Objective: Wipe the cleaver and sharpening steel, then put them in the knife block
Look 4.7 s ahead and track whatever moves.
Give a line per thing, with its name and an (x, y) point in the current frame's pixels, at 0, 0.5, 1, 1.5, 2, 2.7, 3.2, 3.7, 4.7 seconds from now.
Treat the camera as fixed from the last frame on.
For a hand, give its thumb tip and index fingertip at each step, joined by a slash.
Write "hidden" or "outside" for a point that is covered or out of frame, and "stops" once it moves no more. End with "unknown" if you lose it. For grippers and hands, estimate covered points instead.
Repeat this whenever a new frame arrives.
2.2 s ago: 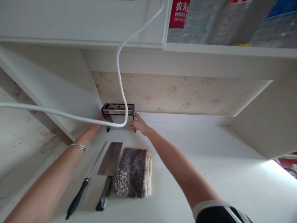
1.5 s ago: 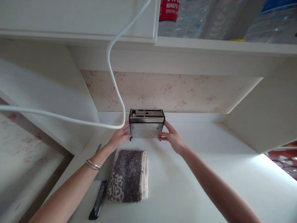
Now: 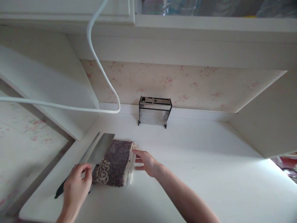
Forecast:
cleaver with black handle: (99, 155) (99, 155) (93, 155) (118, 150) (143, 151) (141, 166) (118, 152) (136, 139) (128, 172)
folded gray-brown patterned towel: (116, 163) (117, 164) (146, 159) (152, 160) (158, 165) (169, 154) (191, 154) (149, 163) (174, 146)
left hand: (91, 168)/(91, 167) (91, 179)/(96, 172) (101, 173)/(98, 177) (125, 181)/(125, 179) (138, 190)/(142, 180) (131, 194)/(138, 184) (119, 188)/(123, 186) (131, 176)/(135, 195) (125, 177)/(124, 196)
right hand: (134, 150)/(131, 154) (124, 160)/(124, 155) (153, 162)/(150, 157) (161, 154)/(152, 154) (151, 171)/(150, 171) (160, 153)/(163, 151) (194, 155)/(190, 149) (140, 170)/(141, 164) (166, 146)/(167, 143)

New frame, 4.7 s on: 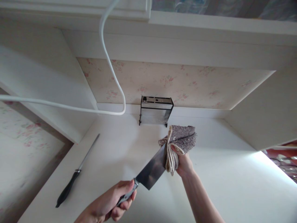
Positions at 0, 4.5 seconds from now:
cleaver with black handle: (148, 175) (159, 166)
sharpening steel with black handle: (78, 170) (125, 164)
folded gray-brown patterned towel: (179, 144) (126, 148)
left hand: (133, 179)/(133, 198) (128, 166)/(130, 160)
right hand: (171, 145)/(171, 142) (128, 190)/(126, 188)

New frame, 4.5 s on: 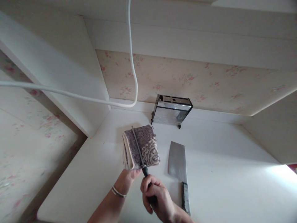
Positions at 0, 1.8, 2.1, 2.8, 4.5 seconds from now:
sharpening steel with black handle: (144, 166) (138, 164) (139, 171) (170, 183) (159, 175)
folded gray-brown patterned towel: (141, 147) hidden hidden (111, 144) (164, 175)
right hand: (149, 194)/(147, 192) (141, 173)/(140, 172) (140, 181)/(140, 189) (178, 194)/(173, 187) (181, 173)/(181, 153)

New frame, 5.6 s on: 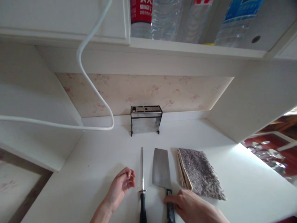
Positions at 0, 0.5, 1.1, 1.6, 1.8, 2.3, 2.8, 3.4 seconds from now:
cleaver with black handle: (163, 177) (167, 165) (174, 96) (163, 97) (166, 98) (159, 105) (157, 106) (157, 106)
left hand: (132, 174)/(129, 178) (131, 174)/(129, 175) (131, 174)/(129, 175) (130, 175)/(128, 175) (130, 174)/(128, 175) (129, 174)/(127, 174) (131, 178)/(132, 177) (144, 198)/(151, 208)
right hand: (179, 206)/(165, 205) (176, 190)/(172, 188) (191, 89)/(187, 91) (177, 88)/(174, 89) (179, 88)/(177, 89) (153, 103)/(156, 105) (154, 112)/(156, 108) (161, 159)/(160, 160)

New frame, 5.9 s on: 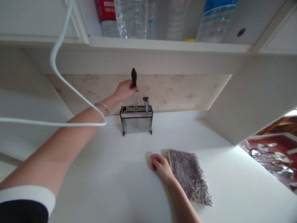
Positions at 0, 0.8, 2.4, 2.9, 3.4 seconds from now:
sharpening steel with black handle: hidden (136, 106) (169, 106) stops
right hand: (152, 158)/(150, 158) (151, 158)/(150, 159) (168, 180)/(167, 169) unknown

